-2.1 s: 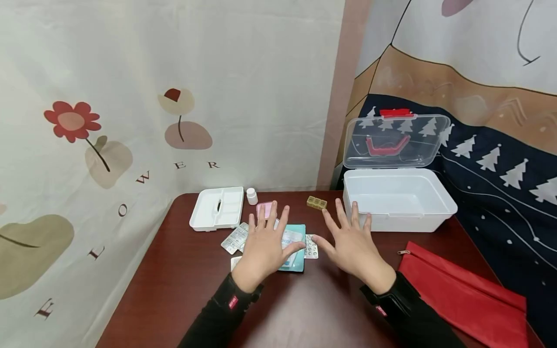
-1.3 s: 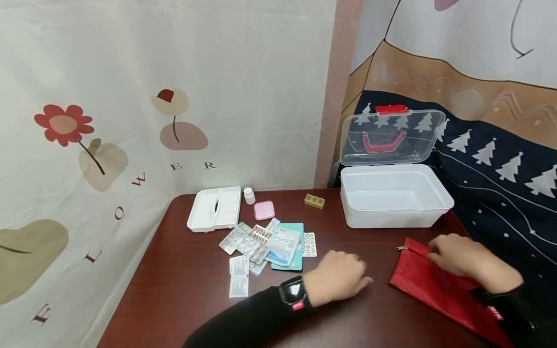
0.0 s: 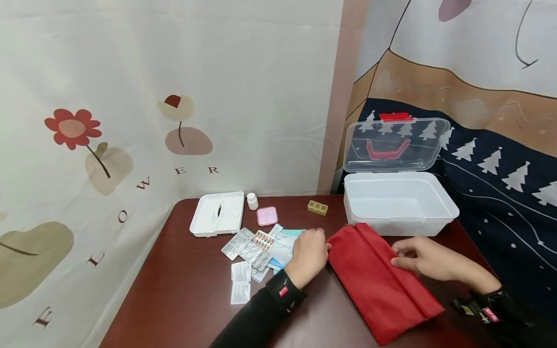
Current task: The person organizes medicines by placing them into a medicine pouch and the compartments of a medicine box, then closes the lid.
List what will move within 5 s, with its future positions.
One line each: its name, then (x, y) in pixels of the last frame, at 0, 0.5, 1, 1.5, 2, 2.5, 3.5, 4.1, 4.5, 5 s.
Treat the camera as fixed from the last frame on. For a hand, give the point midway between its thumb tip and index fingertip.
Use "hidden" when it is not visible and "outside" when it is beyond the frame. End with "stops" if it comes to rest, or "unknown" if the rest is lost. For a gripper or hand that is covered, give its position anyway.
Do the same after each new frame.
red fabric pouch: (381, 278) (352, 251) (346, 240) (341, 237) (338, 237) (336, 237) (337, 237) (337, 237) (341, 241) (342, 241)
white and blue packet: (282, 247) (282, 247) (282, 247) (282, 247) (282, 247) (282, 247) (291, 241) (297, 208) (319, 216) (331, 224)
left hand: (329, 247) (320, 230) (339, 235) (334, 241) (320, 237) (284, 242) (286, 245) (287, 215) (308, 220) (324, 224)
right hand: (396, 265) (356, 238) (344, 220) stops

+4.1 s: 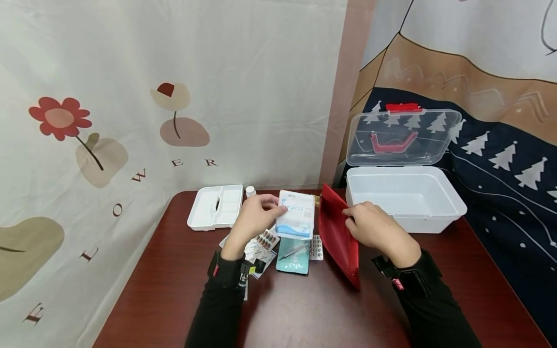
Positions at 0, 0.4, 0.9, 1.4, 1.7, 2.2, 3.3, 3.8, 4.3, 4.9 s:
white and blue packet: (295, 215) (320, 224) (332, 231) (334, 236) (334, 238) (335, 237) (334, 237) (334, 237) (337, 241) (333, 225)
thin swab in clear wrapper: (294, 252) (294, 252) (294, 252) (294, 252) (294, 252) (294, 252) (299, 239) (305, 215) (333, 236) (340, 241)
left hand: (287, 211) (308, 217) (325, 221) (327, 220) (324, 220) (300, 220) (296, 244) (316, 217) (338, 236) (344, 243)

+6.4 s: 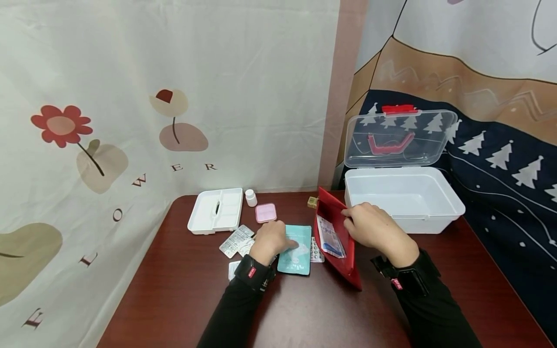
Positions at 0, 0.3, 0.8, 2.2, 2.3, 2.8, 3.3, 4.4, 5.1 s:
teal packet: (296, 250) (294, 249) (290, 242) (327, 234) (329, 235) (334, 238) (333, 243) stops
small silver tablet blister pack: (316, 250) (316, 250) (316, 250) (316, 250) (316, 250) (316, 250) (316, 250) (314, 251) (301, 232)
left hand: (292, 244) (288, 241) (285, 232) (319, 223) (321, 224) (331, 226) (320, 220) (309, 245) (301, 223)

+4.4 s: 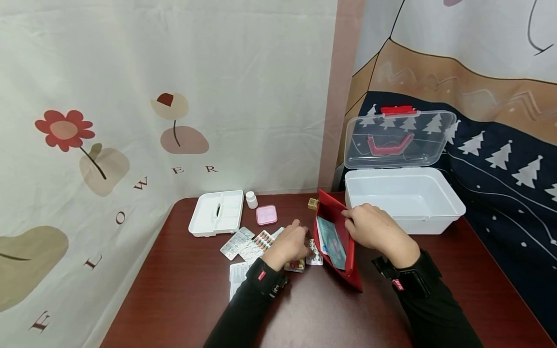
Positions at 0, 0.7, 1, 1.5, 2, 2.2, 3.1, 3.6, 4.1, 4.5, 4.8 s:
teal packet: (332, 243) (331, 243) (331, 243) (333, 248) (326, 229) (326, 229) (328, 242) stops
small silver tablet blister pack: (314, 252) (301, 233) (299, 220) (323, 230) (338, 251) (339, 254) stops
red and yellow capsule blister pack: (296, 265) (296, 265) (296, 265) (296, 265) (296, 265) (296, 265) (296, 265) (296, 265) (294, 255) stops
left hand: (310, 247) (301, 224) (296, 211) (319, 220) (340, 243) (341, 246) (299, 224) (295, 241) (293, 249) (294, 246) (291, 243)

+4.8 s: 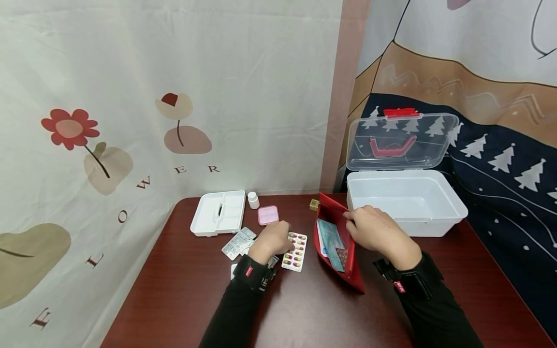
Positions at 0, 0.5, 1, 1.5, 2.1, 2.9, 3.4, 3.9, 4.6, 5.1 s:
teal packet: (330, 244) (330, 243) (330, 243) (330, 243) (332, 250) (333, 257) (331, 255) (329, 248) stops
red and yellow capsule blister pack: (295, 251) (295, 249) (294, 235) (296, 216) (316, 224) (332, 237) stops
left hand: (293, 244) (297, 237) (291, 220) (288, 204) (308, 210) (329, 222) (330, 223) (323, 218) (265, 232) (254, 257)

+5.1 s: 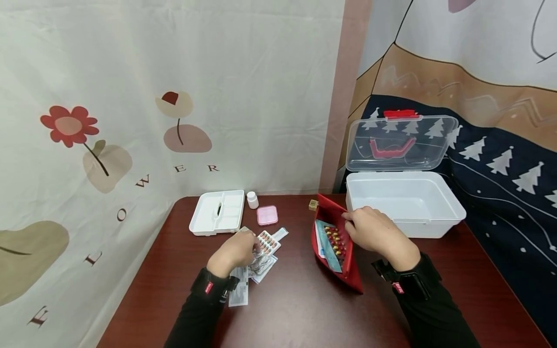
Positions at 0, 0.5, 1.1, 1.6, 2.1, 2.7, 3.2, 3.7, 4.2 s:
teal packet: (327, 247) (327, 247) (327, 247) (327, 247) (327, 247) (327, 248) (327, 247) (330, 253) (333, 262)
orange capsule blister pack: (259, 259) (266, 253) (270, 248) (270, 239) (274, 225) (295, 213) (309, 209) (319, 217) (334, 237)
left hand: (253, 257) (260, 253) (262, 255) (263, 241) (267, 229) (289, 215) (304, 209) (316, 215) (330, 227)

